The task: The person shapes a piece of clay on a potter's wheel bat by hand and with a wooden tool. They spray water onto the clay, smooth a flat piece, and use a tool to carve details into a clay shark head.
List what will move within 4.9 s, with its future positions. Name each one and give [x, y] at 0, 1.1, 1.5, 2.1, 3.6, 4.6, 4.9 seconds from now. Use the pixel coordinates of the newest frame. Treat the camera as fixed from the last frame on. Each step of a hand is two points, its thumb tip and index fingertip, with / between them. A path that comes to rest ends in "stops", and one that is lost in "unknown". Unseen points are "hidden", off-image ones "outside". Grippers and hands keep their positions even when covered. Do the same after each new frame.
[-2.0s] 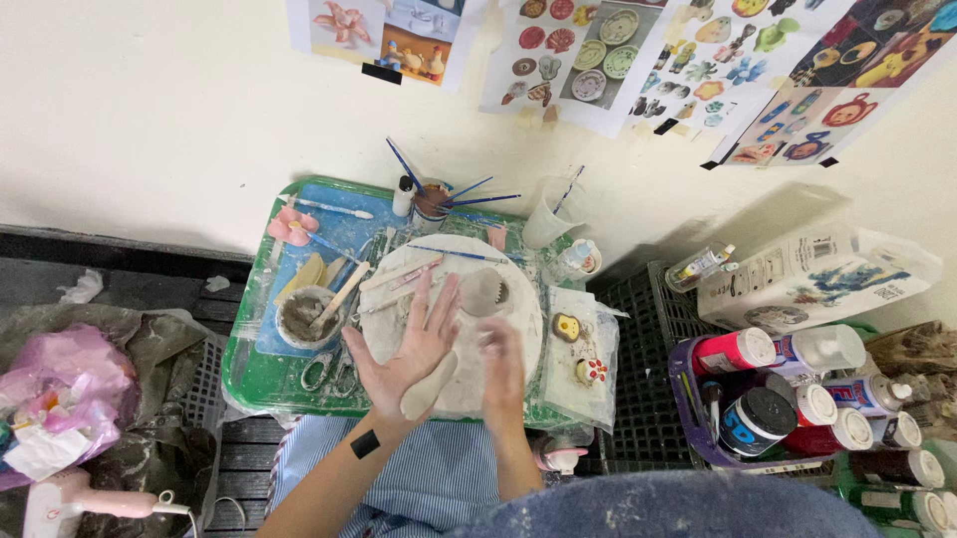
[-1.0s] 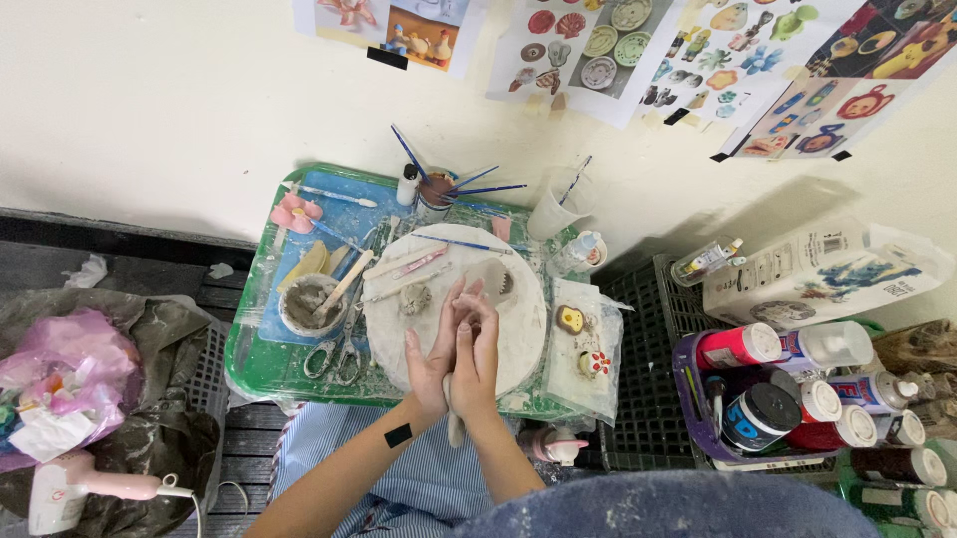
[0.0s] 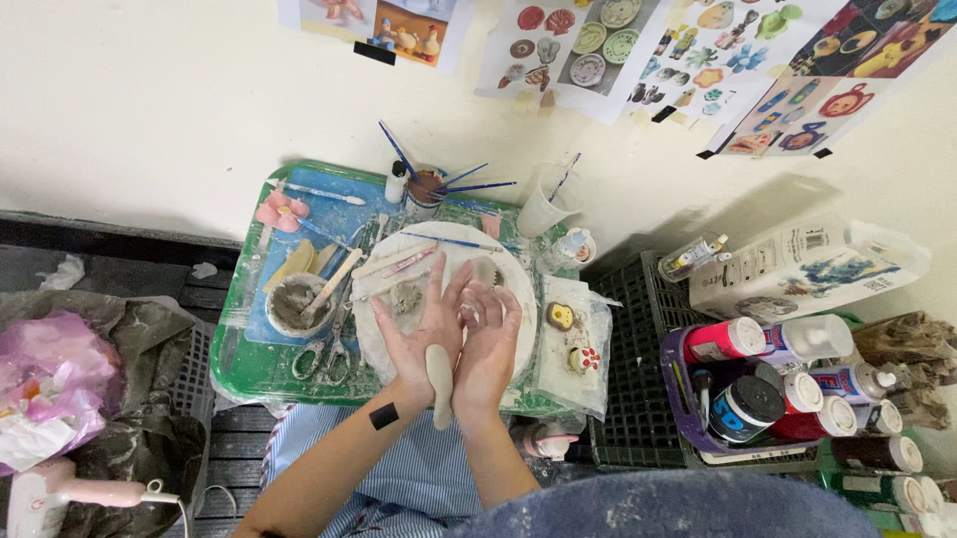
flat oblong piece of gray clay: [440, 384] [457, 362] [460, 363] [438, 385] [456, 356] stops
left hand: [366, 296]/[446, 253] [461, 358]/[437, 285] [443, 343]/[434, 284] [382, 312]/[446, 268] [448, 370]/[456, 358] [440, 375]/[436, 362] [444, 375]/[438, 365]
right hand: [515, 313]/[495, 289] [481, 360]/[433, 341] [495, 355]/[453, 333] [471, 331]/[458, 313] [469, 367]/[472, 355] [461, 365]/[462, 356] [470, 358]/[466, 353]

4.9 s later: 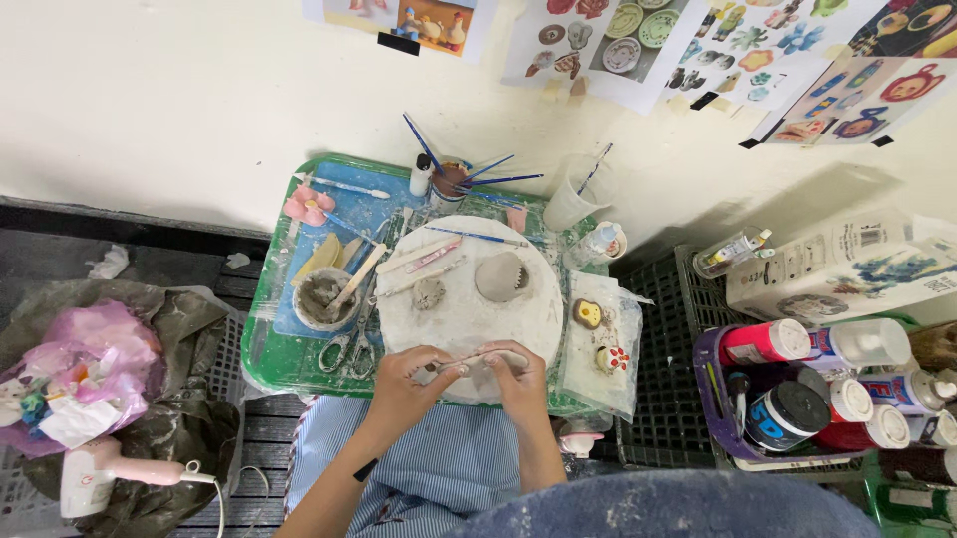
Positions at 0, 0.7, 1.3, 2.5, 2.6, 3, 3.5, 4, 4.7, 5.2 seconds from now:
flat oblong piece of gray clay: [467, 363] [480, 355] [497, 341] [500, 347] [492, 348] stops
left hand: [460, 372]/[455, 361] [471, 365]/[465, 347] [471, 347]/[477, 338] [436, 353]/[438, 331] [428, 347]/[430, 325] [416, 354]/[414, 342] [418, 354]/[414, 343] [416, 354]/[412, 342] [411, 345]/[411, 331] [409, 340]/[408, 330]
right hand: [488, 354]/[483, 349] [501, 347]/[498, 342] [493, 355]/[500, 331] [517, 332]/[525, 310] [499, 317]/[495, 298] [428, 330]/[419, 305] [451, 324]/[450, 302] [442, 323]/[435, 294] [471, 342]/[455, 318] [416, 313]/[430, 276]

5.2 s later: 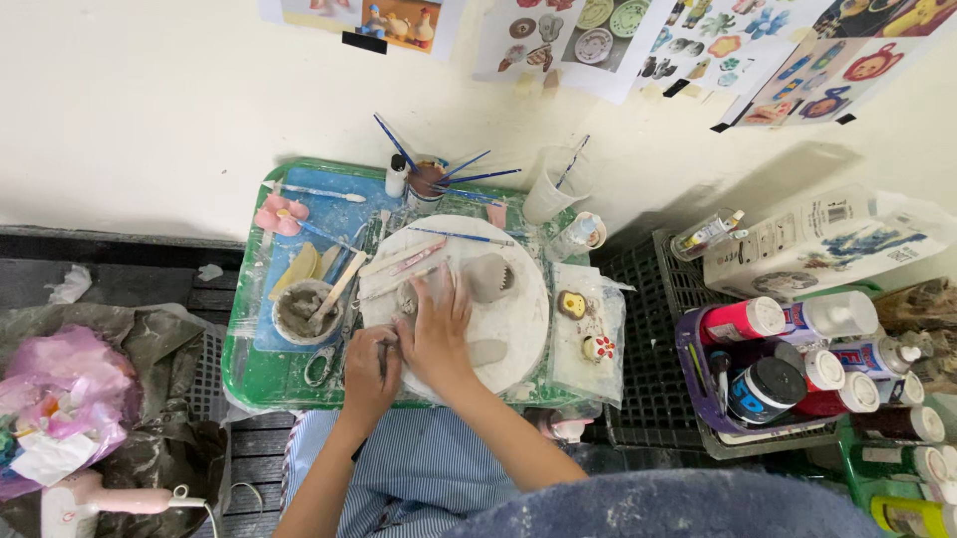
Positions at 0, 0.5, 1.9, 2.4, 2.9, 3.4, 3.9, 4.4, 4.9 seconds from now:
flat oblong piece of gray clay: [481, 353] [481, 353] [481, 353] [481, 353] [487, 362] [486, 357] [435, 340] [446, 344] [434, 344]
small clear spray bottle with blue top: [573, 235] [573, 235] [526, 343] [504, 371] [520, 364] [524, 373] [482, 403] [476, 413] [475, 412]
left hand: [392, 349]/[390, 338] [392, 346]/[390, 334] [428, 383]/[433, 338] [437, 380]/[434, 334] [460, 372]/[448, 331] [476, 417]/[459, 359] [477, 394]/[451, 340] [464, 424]/[436, 342] [473, 429]/[460, 356]
right hand: [398, 321]/[409, 282] [424, 313]/[424, 277] [516, 354]/[517, 300] [497, 379]/[494, 335] [505, 374]/[511, 329] [503, 379]/[519, 334] [460, 403]/[475, 351] stops

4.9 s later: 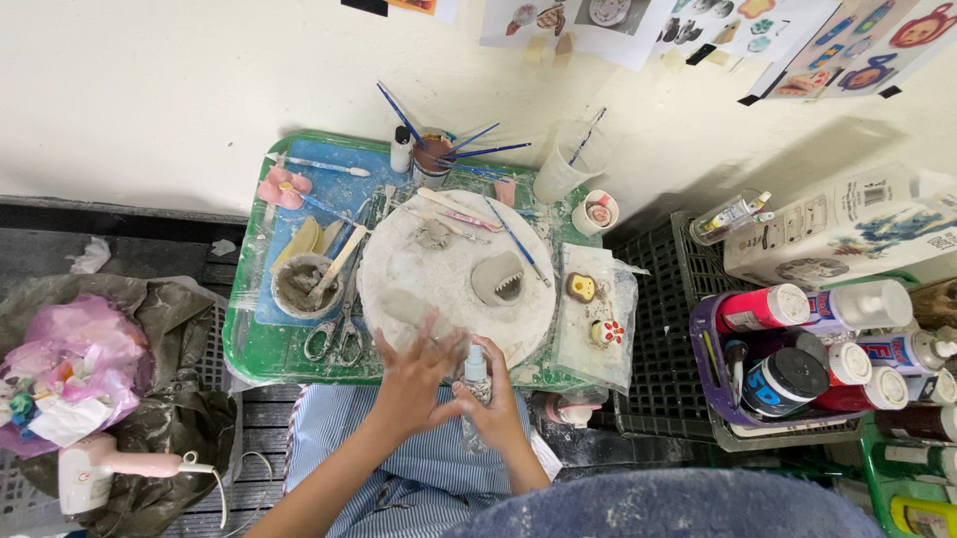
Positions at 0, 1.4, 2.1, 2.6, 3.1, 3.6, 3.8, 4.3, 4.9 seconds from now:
flat oblong piece of gray clay: [417, 315] [423, 318] [421, 318] [423, 319] [399, 271] [438, 322] stops
small clear spray bottle with blue top: [476, 392] [480, 394] [475, 400] [474, 399] [472, 397] [479, 398] [481, 399] [457, 345] [484, 359]
left hand: [475, 408]/[464, 334] [474, 407]/[467, 352] [405, 317]/[378, 294] [408, 312]/[390, 291] [395, 275]/[365, 256] [442, 349]/[417, 298] [455, 367]/[430, 310] [409, 334]/[406, 288] [427, 337]/[415, 295]
right hand: [458, 387]/[479, 337] [461, 397]/[481, 344] [457, 398]/[473, 345] [456, 397]/[472, 346] [455, 395]/[473, 346] [462, 397]/[480, 347] [464, 395]/[484, 346] [449, 355]/[442, 309] [472, 362]/[474, 316]

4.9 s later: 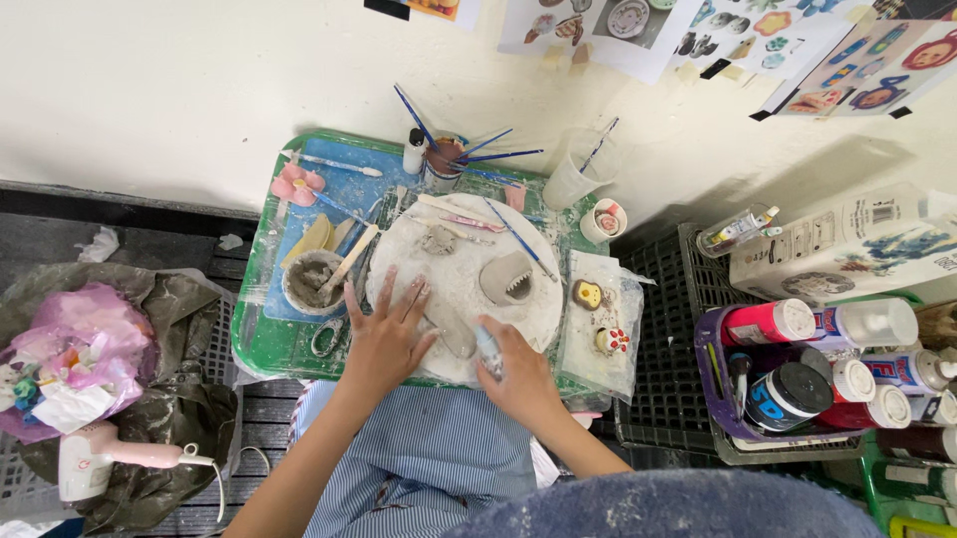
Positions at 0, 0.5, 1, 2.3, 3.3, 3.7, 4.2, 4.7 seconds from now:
small clear spray bottle with blue top: [490, 356] [507, 345] [500, 359] [496, 368] [502, 364] [469, 333] [506, 354] [511, 367]
left hand: [434, 332]/[422, 290] [452, 369]/[437, 304] [444, 375]/[431, 308] [423, 338]/[416, 283] [442, 406]/[452, 350] [430, 346]/[419, 299] [469, 367]/[451, 305] [432, 357]/[417, 299]
right hand: [478, 358]/[481, 313] [486, 356]/[501, 303] [477, 364]/[496, 313] [476, 370]/[496, 320] [481, 368]/[500, 316] [464, 344]/[458, 298] [494, 369]/[498, 318] [486, 375]/[494, 324]

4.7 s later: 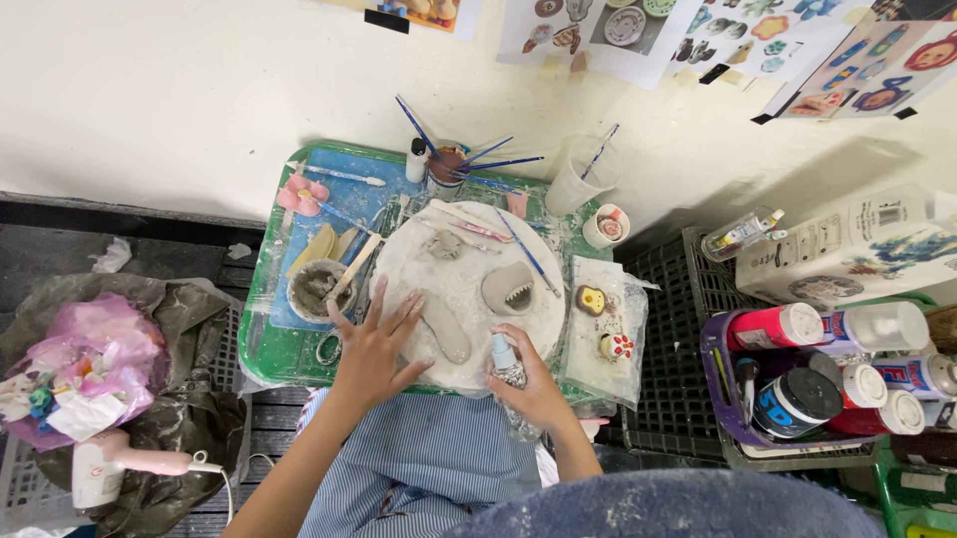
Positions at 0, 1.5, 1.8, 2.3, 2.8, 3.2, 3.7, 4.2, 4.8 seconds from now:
small clear spray bottle with blue top: [510, 374] [494, 388] stops
left hand: [432, 363]/[417, 306] [447, 391]/[457, 332] [431, 334]/[429, 289] [436, 361]/[426, 303] [434, 367]/[435, 318] [455, 384]/[443, 311] [444, 368]/[438, 310] [440, 374]/[443, 316] [431, 368]/[421, 299]

